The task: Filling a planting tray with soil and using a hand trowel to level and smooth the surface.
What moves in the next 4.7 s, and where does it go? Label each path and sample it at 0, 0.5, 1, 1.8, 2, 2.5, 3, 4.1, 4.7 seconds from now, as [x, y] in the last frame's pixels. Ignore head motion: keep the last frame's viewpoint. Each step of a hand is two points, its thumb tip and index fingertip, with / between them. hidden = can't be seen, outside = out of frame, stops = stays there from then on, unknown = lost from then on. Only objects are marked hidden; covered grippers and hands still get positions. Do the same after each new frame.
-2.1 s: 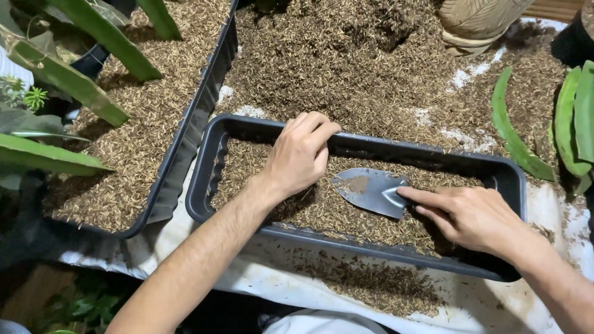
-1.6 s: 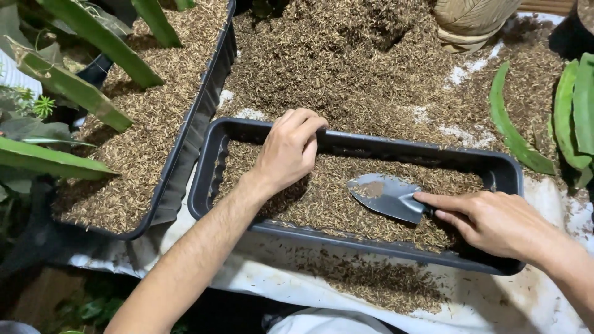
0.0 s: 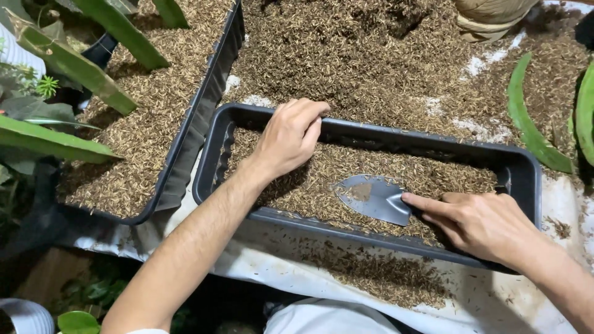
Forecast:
dark metal hand trowel: [380, 199] [368, 207] [388, 211] [479, 97] [454, 154] [420, 177] [402, 177] [366, 179] [360, 187]
left hand: [317, 121]/[328, 109] [322, 121]/[332, 113] [319, 123]/[331, 111] [472, 181]/[451, 178] [388, 169]/[389, 149] [372, 175]/[396, 164] [339, 175]/[385, 163] [304, 178]/[345, 166] [296, 188]/[343, 174]
right hand: [429, 220]/[403, 192] [416, 223]/[389, 199] [438, 226]/[408, 204] [456, 198]/[461, 179] [546, 185]/[540, 180] [508, 164]/[521, 145] [508, 166]/[518, 141] stops

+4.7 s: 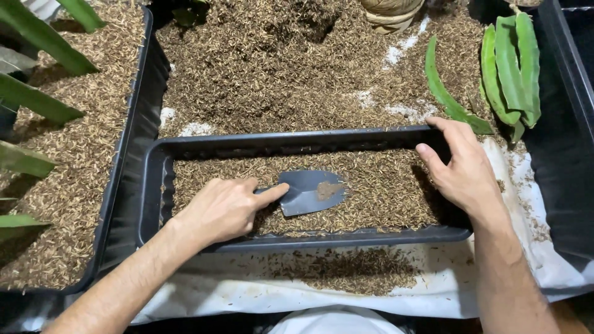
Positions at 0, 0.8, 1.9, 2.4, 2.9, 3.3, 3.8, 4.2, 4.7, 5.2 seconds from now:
dark metal hand trowel: [304, 192] [304, 180] [379, 205] [361, 205] [387, 186] [366, 194] [376, 170] [360, 175] [381, 169] [360, 177]
left hand: [242, 208]/[286, 184] [245, 193]/[288, 171] [326, 197]/[360, 193] [308, 203]/[343, 193] [338, 189]/[367, 177] [316, 200]/[346, 185] [326, 178]/[357, 159] [308, 186]/[339, 168] [334, 178]/[364, 158] [312, 192]/[341, 169]
right hand: [423, 146]/[428, 120] [423, 147]/[428, 121] [440, 142]/[415, 118] [439, 143]/[417, 118] [437, 141]/[417, 118] [434, 141]/[418, 118] [432, 139]/[418, 117] [434, 139]/[421, 115] [434, 123]/[422, 113] [437, 124]/[423, 114]

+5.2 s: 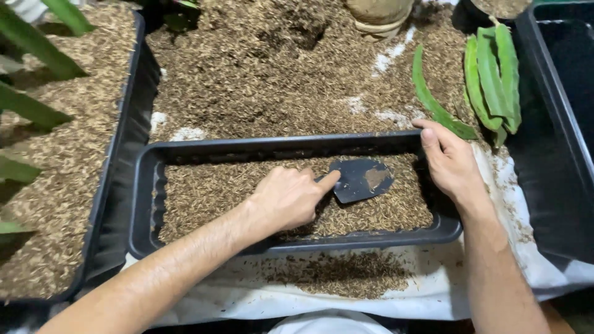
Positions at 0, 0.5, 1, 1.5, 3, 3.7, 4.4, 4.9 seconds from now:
dark metal hand trowel: [354, 181] [378, 190] [373, 205] [377, 205] [333, 173] [312, 196] [341, 197] [335, 189]
left hand: [306, 195]/[334, 173] [335, 198]/[356, 179] [321, 209]/[353, 192] [326, 206]/[358, 193] [281, 183]/[314, 166] [255, 211]/[288, 186] [283, 210]/[316, 185] [282, 195]/[313, 180]

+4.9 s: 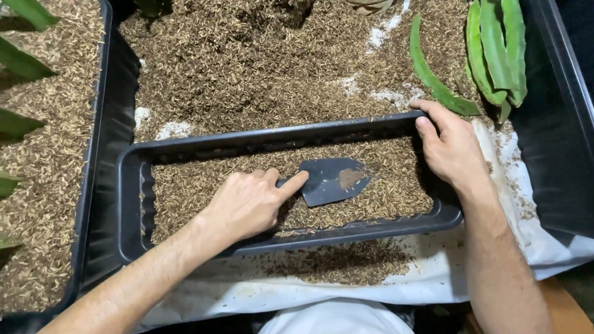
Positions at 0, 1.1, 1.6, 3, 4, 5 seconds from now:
dark metal hand trowel: [327, 182] [294, 191] [308, 168] [311, 17] [305, 20] [287, 71]
left hand: [272, 191]/[304, 173] [228, 207]/[266, 184] [251, 187]/[285, 160] [299, 48]/[296, 44] [292, 54]/[290, 48] [273, 82]/[271, 87]
right hand: [422, 118]/[411, 101] [421, 122]/[412, 102] [421, 121]/[411, 103] [272, 105]/[269, 70] [269, 115]/[271, 80] [345, 11]/[345, 7]

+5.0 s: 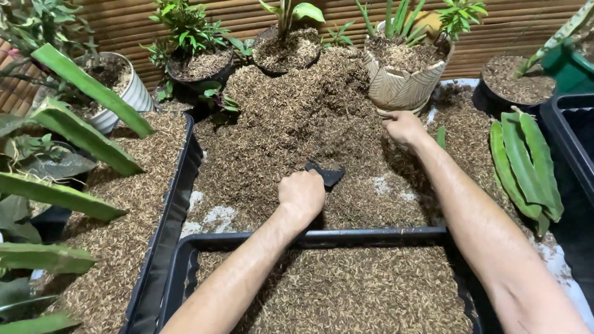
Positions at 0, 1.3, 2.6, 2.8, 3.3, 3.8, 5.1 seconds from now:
dark metal hand trowel: [325, 176] [354, 154] [400, 272] [394, 253] [394, 248] [387, 231] [343, 157]
left hand: [312, 186]/[310, 187] [334, 160]/[335, 153] [364, 272]/[387, 253] [363, 265]/[384, 247] [358, 259]/[374, 243] [328, 241]/[356, 227] [330, 157]/[330, 156]
right hand: [378, 126]/[377, 121] [390, 116]/[382, 113] [478, 262]/[467, 238] [479, 268]/[465, 242] [481, 265]/[465, 245] [489, 247]/[473, 230] [375, 152]/[377, 131]

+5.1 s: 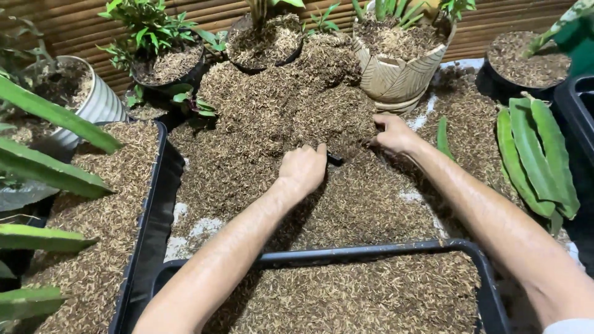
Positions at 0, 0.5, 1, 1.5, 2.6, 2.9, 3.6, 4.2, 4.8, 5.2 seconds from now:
dark metal hand trowel: [334, 159] [354, 183] [407, 303] [392, 319] outside outside outside [434, 331] [416, 313] [423, 296]
left hand: [320, 160]/[320, 157] [323, 193]/[333, 179] [349, 313]/[382, 287] [346, 325]/[385, 313] outside/[395, 325] outside outside/[407, 327] outside/[402, 315] [376, 329]/[388, 301] [384, 312]/[396, 282]
right hand: [371, 146]/[372, 122] [409, 167]/[410, 134] [495, 314]/[484, 269] outside/[500, 320] [531, 307]/[523, 287] [480, 248]/[472, 233] [518, 235]/[450, 218] outside/[487, 267] [574, 329]/[491, 264] [572, 328]/[493, 265]

